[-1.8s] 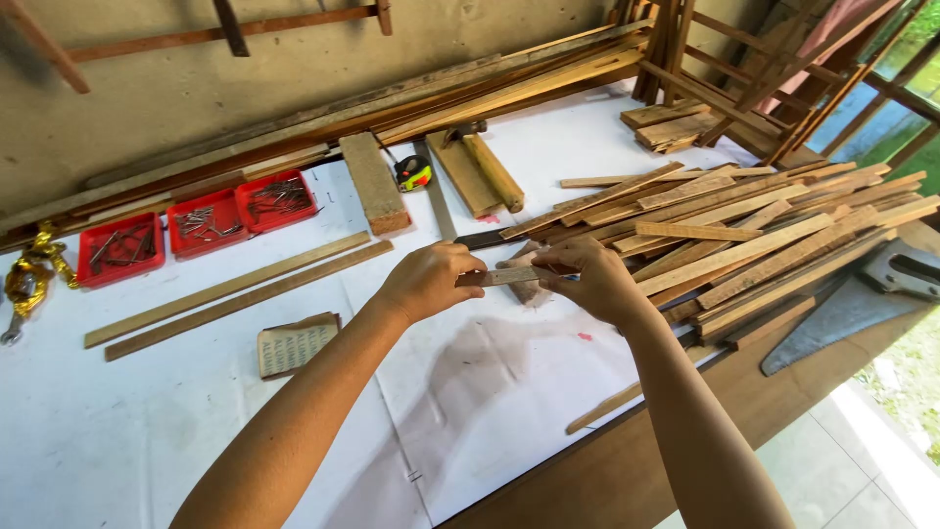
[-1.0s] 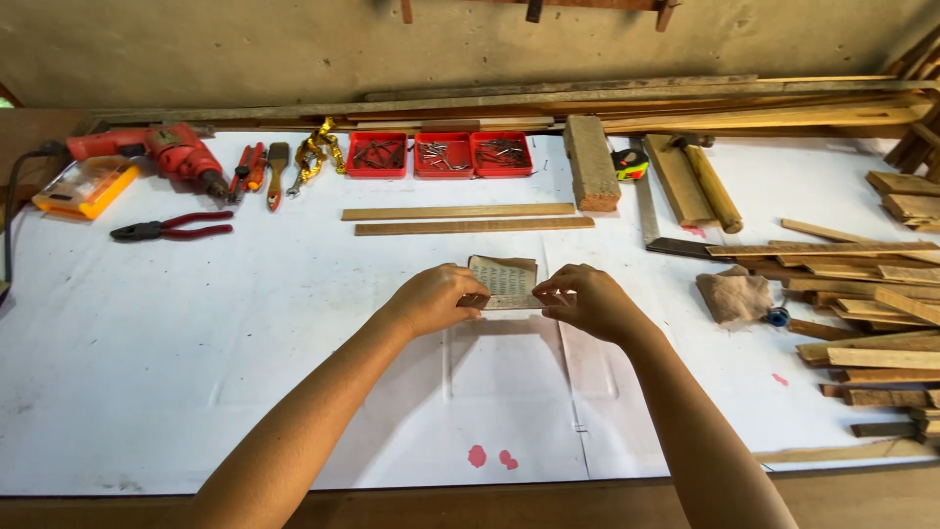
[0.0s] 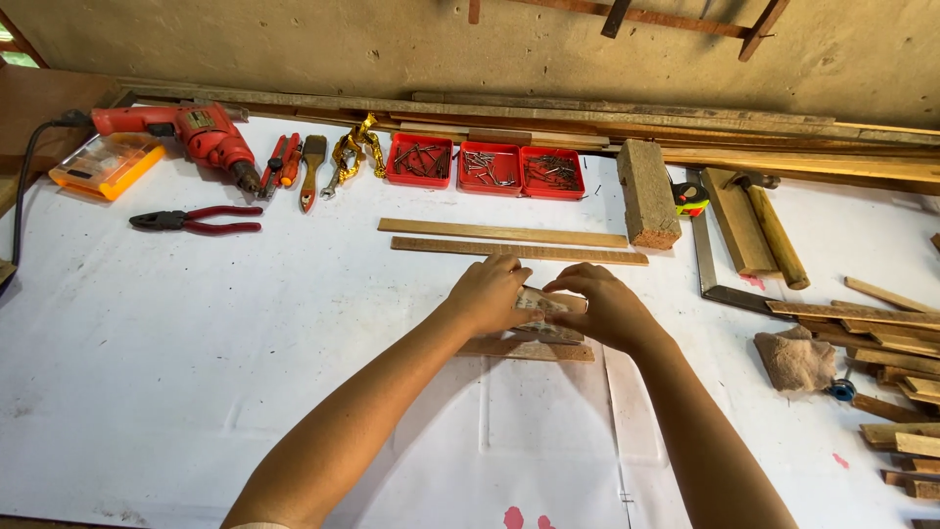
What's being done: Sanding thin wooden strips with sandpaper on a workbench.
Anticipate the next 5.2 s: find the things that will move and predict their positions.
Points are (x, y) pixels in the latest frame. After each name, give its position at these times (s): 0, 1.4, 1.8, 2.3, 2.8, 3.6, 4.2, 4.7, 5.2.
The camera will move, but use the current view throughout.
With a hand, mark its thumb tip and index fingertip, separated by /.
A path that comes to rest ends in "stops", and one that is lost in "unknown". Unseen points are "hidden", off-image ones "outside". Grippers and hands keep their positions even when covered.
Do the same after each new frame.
folded piece of sandpaper: (548, 309) (528, 351) (533, 350) (527, 346) (578, 340) (571, 335) (566, 334) (515, 332) (485, 330)
left hand: (537, 320)/(525, 274) (486, 357)/(489, 333) (491, 361)/(497, 343) (496, 361)/(499, 342) (505, 350)/(506, 334) (505, 350)/(505, 336) (478, 346)/(482, 331) (466, 341)/(467, 332) (462, 344)/(461, 331)
right hand: (550, 322)/(547, 293) (540, 376)/(527, 348) (549, 367)/(536, 356) (533, 371)/(528, 355) (578, 363)/(583, 349) (564, 357)/(573, 346) (562, 354)/(568, 346) (511, 353)/(517, 343) (472, 352)/(482, 340)

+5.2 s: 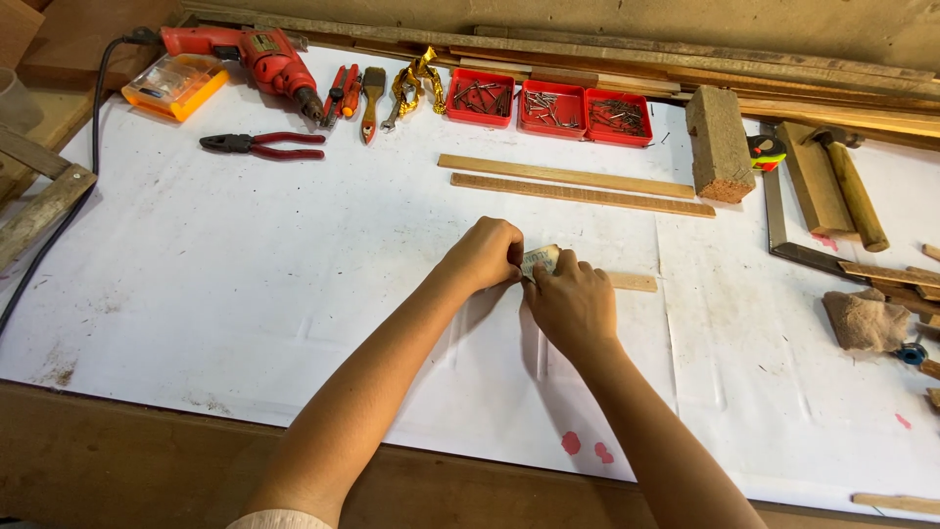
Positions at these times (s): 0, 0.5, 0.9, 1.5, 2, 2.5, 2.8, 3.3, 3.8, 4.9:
short thin wooden strip: (586, 276) (582, 274) (583, 278) (573, 275) (573, 270) (565, 271) (561, 272) (553, 270) (567, 271) (573, 275)
folded piece of sandpaper: (542, 263) (566, 263) (546, 267) (541, 267) (541, 261) (522, 262) (518, 263) (505, 259) (549, 270) (535, 265)
left hand: (516, 278)/(515, 265) (514, 273)/(516, 261) (532, 264)/(520, 263) (571, 328)/(544, 279) (559, 290)/(547, 274) (523, 289)/(520, 291) (525, 291)/(524, 288) (503, 285)/(506, 283) (553, 296)/(553, 294) (543, 291)/(544, 292)
right hand: (527, 285)/(536, 275) (555, 283)/(567, 276) (526, 294)/(534, 252) (577, 278)/(568, 267) (580, 278)/(570, 268) (576, 274)/(570, 268) (576, 278)/(569, 268) (580, 279)/(581, 254) (582, 277)/(584, 246) (589, 282)/(589, 242)

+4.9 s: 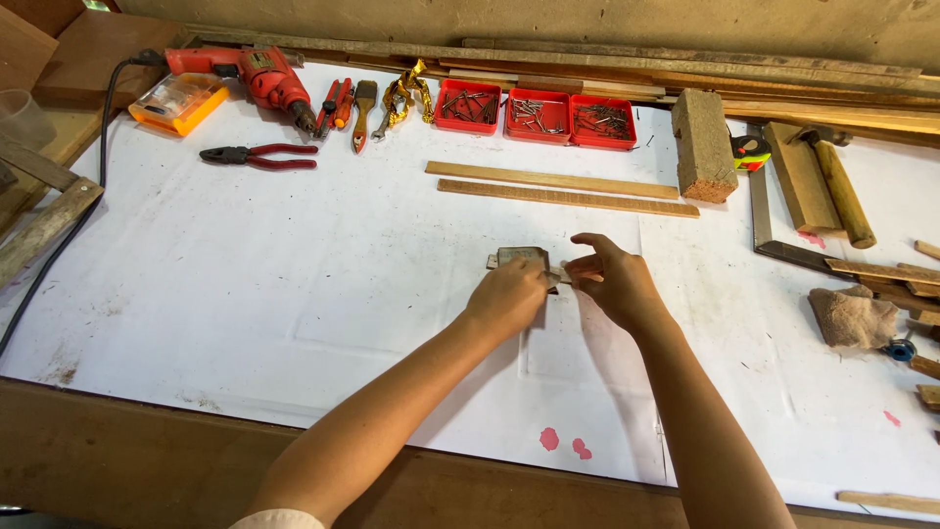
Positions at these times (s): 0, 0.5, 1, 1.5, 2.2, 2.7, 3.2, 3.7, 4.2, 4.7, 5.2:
folded piece of sandpaper: (523, 264) (527, 266) (566, 288) (557, 266) (557, 260) (611, 267) (571, 251) (607, 260) (566, 254) (577, 255) (604, 260)
left hand: (531, 290)/(532, 292) (534, 291)/(538, 294) (574, 290)/(575, 260) (517, 269)/(519, 272) (518, 266)/(516, 272) (526, 270)/(532, 260) (539, 277)/(534, 261) (535, 270)/(532, 268) stops
right hand: (574, 280)/(574, 242) (596, 284)/(597, 234) (594, 268)/(583, 249) (543, 293)/(547, 278) (552, 288)/(546, 276) (603, 282)/(606, 275) (574, 278)/(567, 255) (593, 283)/(595, 270) (556, 278)/(556, 268) (558, 281)/(564, 265) (588, 280)/(594, 273)

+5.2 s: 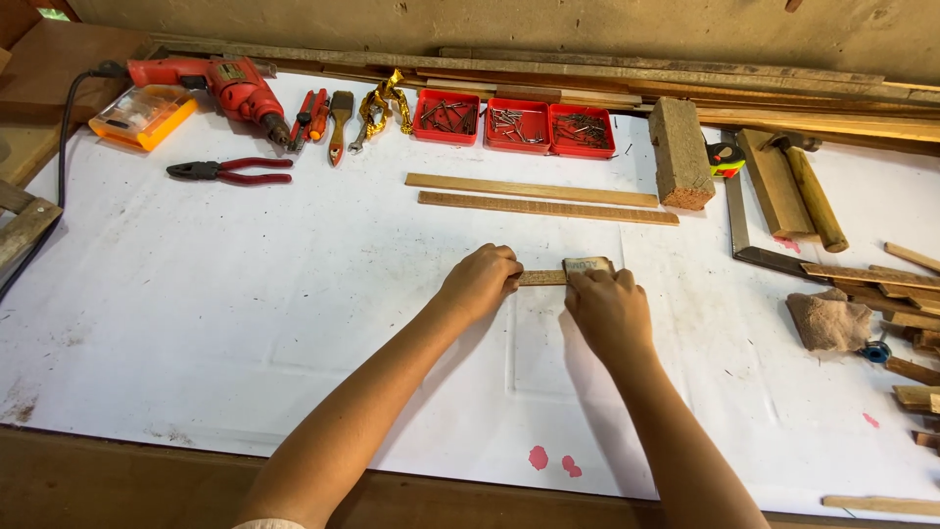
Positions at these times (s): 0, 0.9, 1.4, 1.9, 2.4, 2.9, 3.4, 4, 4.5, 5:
short thin wooden strip: (546, 276) (550, 279) (543, 274) (529, 267) (537, 267) (531, 268) stops
folded piece of sandpaper: (587, 270) (541, 268) (521, 270) (538, 266) (499, 259) (521, 264) (499, 262) (481, 261) (484, 264) (522, 273)
left hand: (517, 283)/(517, 280) (514, 282)/(518, 274) (514, 293)/(532, 246) (532, 278)/(531, 279) (499, 280)/(503, 280) (527, 287)/(528, 285) (507, 290)/(511, 281) (495, 283)/(497, 278) (493, 284)/(499, 282) (542, 294)/(539, 293)
right hand: (572, 291)/(577, 284) (528, 293)/(534, 290) (518, 293)/(530, 251) (573, 284)/(559, 261) (566, 275)/(559, 265) (566, 273)/(573, 250) (562, 276)/(571, 257) (565, 277)/(575, 258) (564, 279)/(576, 260) (567, 275)/(580, 240)

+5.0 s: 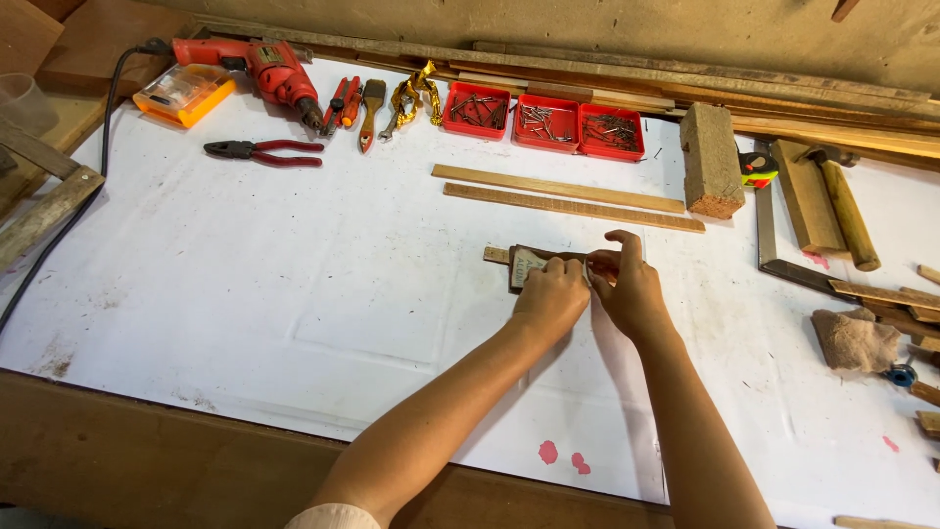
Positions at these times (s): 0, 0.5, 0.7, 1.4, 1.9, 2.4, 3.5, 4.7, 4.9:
short thin wooden strip: (552, 264) (551, 267) (552, 268) (554, 267) (553, 266) (560, 266) (562, 228) (518, 226) (518, 226)
folded piece of sandpaper: (545, 269) (505, 262) (507, 262) (641, 306) (650, 310) stops
left hand: (564, 291)/(561, 289) (508, 286)/(513, 285) (512, 280)/(513, 283) (617, 320)/(618, 324) (582, 291)/(582, 282) (532, 257)/(528, 254) (528, 212)/(522, 214) (801, 316)/(796, 313) (879, 352)/(868, 348)
right hand: (591, 273)/(608, 239) (585, 273)/(593, 253) (582, 273)/(585, 254) (668, 312)/(678, 288) (648, 290)/(659, 269) (602, 272)/(596, 259) (602, 233)/(603, 230) (883, 357)/(882, 341) outside

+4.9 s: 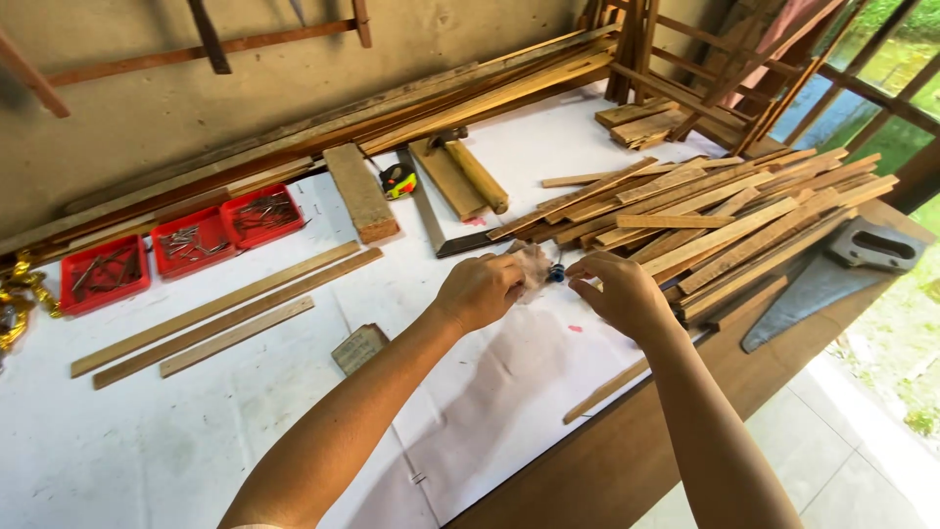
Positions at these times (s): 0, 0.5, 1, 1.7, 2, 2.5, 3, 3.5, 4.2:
short pale wooden strip: (673, 222) (673, 222) (664, 225) (654, 220) (632, 219) (643, 221) (633, 232) (626, 240) (626, 240)
left hand: (521, 289)/(515, 290) (628, 243)/(622, 241) (651, 246)/(638, 221) (626, 228)/(642, 209) (624, 219)/(634, 208) (636, 229)/(636, 220) (626, 217)/(630, 219) (609, 226)/(613, 215) (619, 206)/(623, 197)
right hand: (571, 285)/(571, 275) (665, 252)/(662, 242) (688, 227)/(680, 202) (695, 206)/(687, 203) (685, 219)/(681, 217) (671, 220)/(663, 198) (668, 217)/(654, 192) (652, 220)/(648, 214) (645, 200)/(635, 179)

